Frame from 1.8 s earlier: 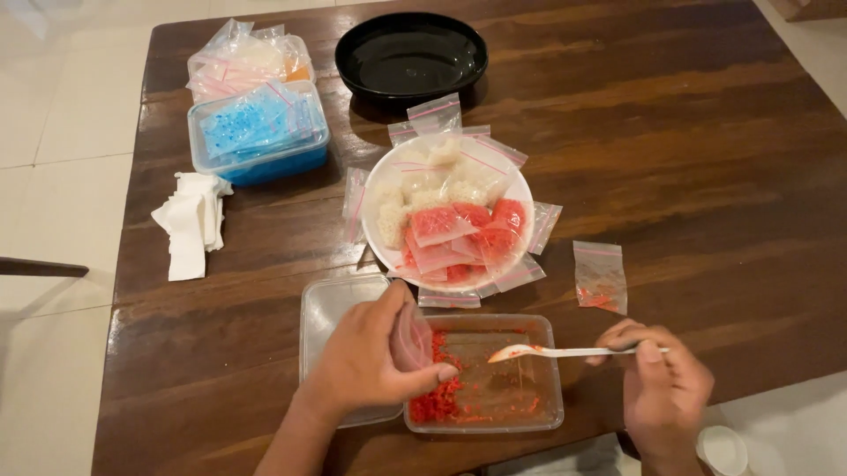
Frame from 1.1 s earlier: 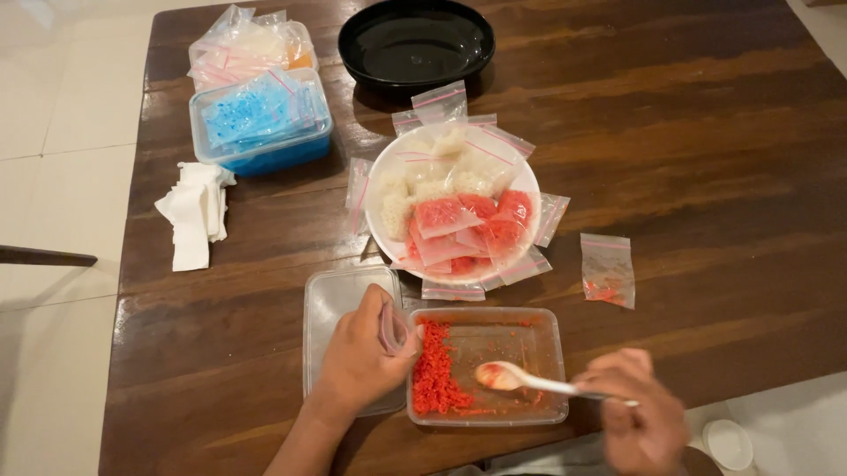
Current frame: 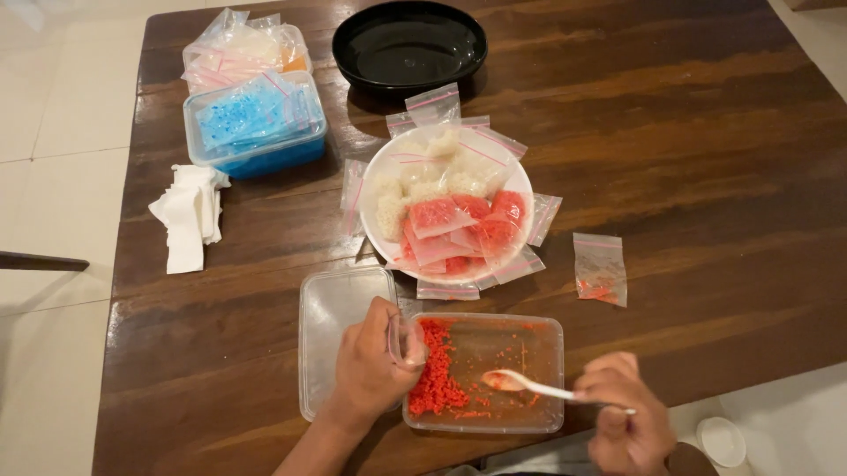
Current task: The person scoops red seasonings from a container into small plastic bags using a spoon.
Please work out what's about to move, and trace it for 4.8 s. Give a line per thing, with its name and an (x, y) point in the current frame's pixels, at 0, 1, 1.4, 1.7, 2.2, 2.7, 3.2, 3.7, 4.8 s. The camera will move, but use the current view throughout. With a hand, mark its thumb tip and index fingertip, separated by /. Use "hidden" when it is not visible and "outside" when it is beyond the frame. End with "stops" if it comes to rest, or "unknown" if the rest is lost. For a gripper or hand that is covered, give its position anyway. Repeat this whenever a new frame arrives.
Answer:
white plastic spoon: (547, 390) (522, 384) (527, 376) (557, 359) (500, 389) (457, 407) (459, 404) (540, 358) (513, 387)
small zip bag of red seasoning: (401, 341) (410, 345) (397, 344) (408, 355) (428, 372) (430, 380) (432, 377) (423, 372) (422, 365)
left hand: (410, 331)/(394, 336) (421, 335)/(403, 341) (448, 352)/(384, 327) (455, 384)/(404, 340) (471, 411)/(430, 351) (460, 409)/(424, 369) (450, 404)/(429, 361) (464, 406)/(422, 350) (461, 392)/(410, 354)
right hand: (608, 414)/(579, 402) (564, 374)/(543, 387) (575, 365)/(552, 377) (636, 346)/(602, 355) (550, 418)/(536, 405) (499, 448)/(472, 424) (508, 443)/(475, 435) (619, 372)/(585, 360) (557, 382)/(536, 381)

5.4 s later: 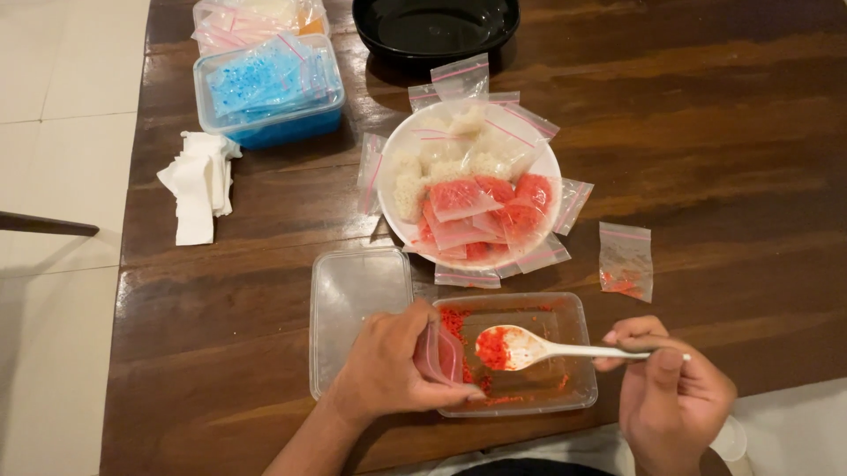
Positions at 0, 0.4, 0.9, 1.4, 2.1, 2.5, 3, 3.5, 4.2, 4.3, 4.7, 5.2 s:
white plastic spoon: (569, 350) (484, 394) (510, 374) (564, 352) (569, 380) (567, 372) (526, 342) (507, 356) (531, 376) (531, 374) (530, 372) (536, 369)
small zip bag of red seasoning: (441, 353) (442, 356) (433, 359) (353, 393) (376, 405) (375, 392) (404, 365) (430, 393) (432, 392) (432, 391) (423, 398) (463, 320)
left hand: (479, 399)/(429, 335) (472, 388)/(435, 342) (480, 404)/(424, 339) (341, 357)/(382, 341) (381, 354)/(409, 336) (355, 369)/(366, 347) (448, 386)/(403, 351) (480, 447)/(424, 362) (481, 421)/(436, 366) (482, 422)/(440, 362) (472, 439)/(416, 364) (501, 363)/(456, 316)
right hand: (666, 354)/(622, 348) (523, 432)/(494, 406) (586, 395)/(552, 367) (647, 334)/(612, 334) (638, 368)/(602, 372) (629, 368)/(598, 358) (564, 367)/(554, 347) (546, 384)/(529, 372) (577, 381)/(561, 381) (574, 376)/(557, 380) (577, 370)/(553, 370) (579, 362)/(559, 368)

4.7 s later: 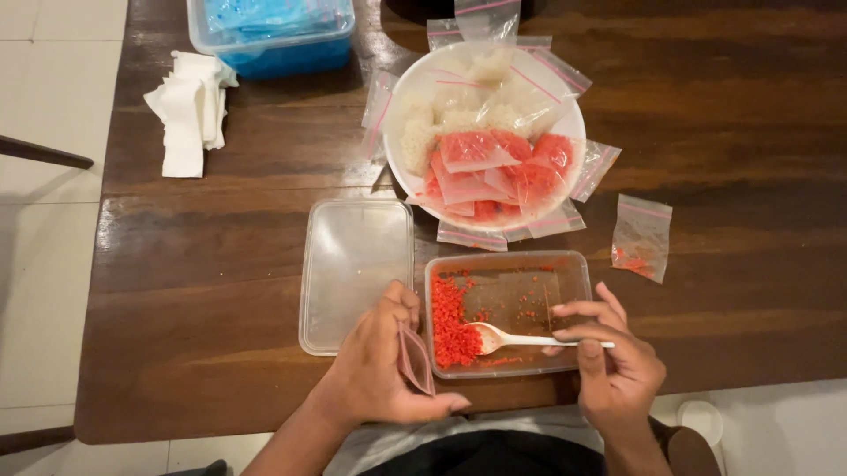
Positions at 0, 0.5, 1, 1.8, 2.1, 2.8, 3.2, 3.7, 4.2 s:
white plastic spoon: (532, 341) (538, 340) (537, 340) (626, 312) (579, 323) (526, 335) (622, 298) (537, 315) (537, 315)
small zip bag of red seasoning: (414, 358) (467, 279) (461, 292) (468, 302) (470, 309) (466, 300) (463, 288) (464, 258) (520, 227)
left hand: (461, 404)/(410, 323) (503, 329)/(459, 276) (488, 327)/(452, 281) (500, 339)/(461, 289) (504, 344)/(471, 291) (499, 335)/(465, 290) (497, 335)/(456, 272) (447, 250)/(453, 238) (520, 221)/(522, 232)
right hand: (581, 343)/(554, 343) (584, 336)/(560, 341) (604, 326)/(572, 334) (771, 327)/(703, 324) (670, 348)/(615, 329) (592, 347)/(553, 333) (717, 281)/(672, 291) (662, 297)/(692, 266) (594, 240)/(562, 233)

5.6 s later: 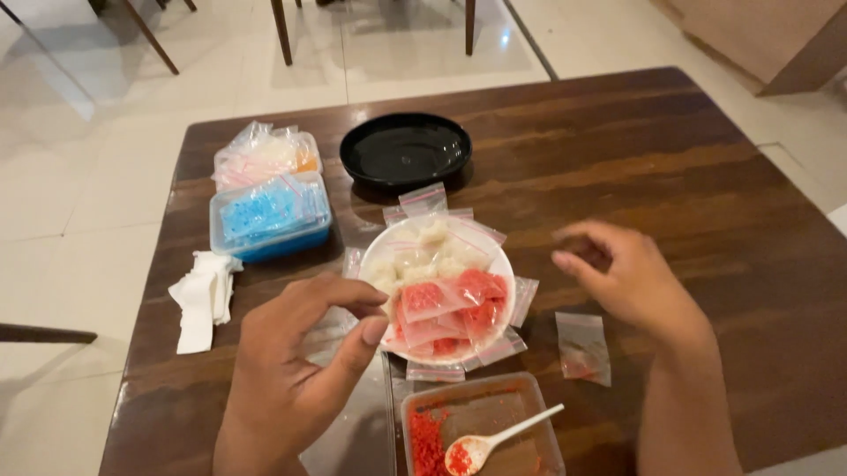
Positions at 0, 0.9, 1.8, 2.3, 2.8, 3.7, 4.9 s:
small zip bag with red specks: (582, 349) (601, 345) (492, 383) (474, 419) (495, 449) (481, 402) (487, 398)
left hand: (383, 320)/(384, 304) (456, 363)/(439, 302) (486, 399)/(446, 399) outside/(476, 396) outside/(528, 394) outside/(516, 355) (521, 474)/(491, 367)
right hand: (557, 264)/(554, 254) (626, 365)/(625, 344) (506, 405)/(507, 381) (521, 423)/(521, 417) (528, 439)/(526, 437) (514, 440)/(500, 437) (524, 429)/(500, 429)

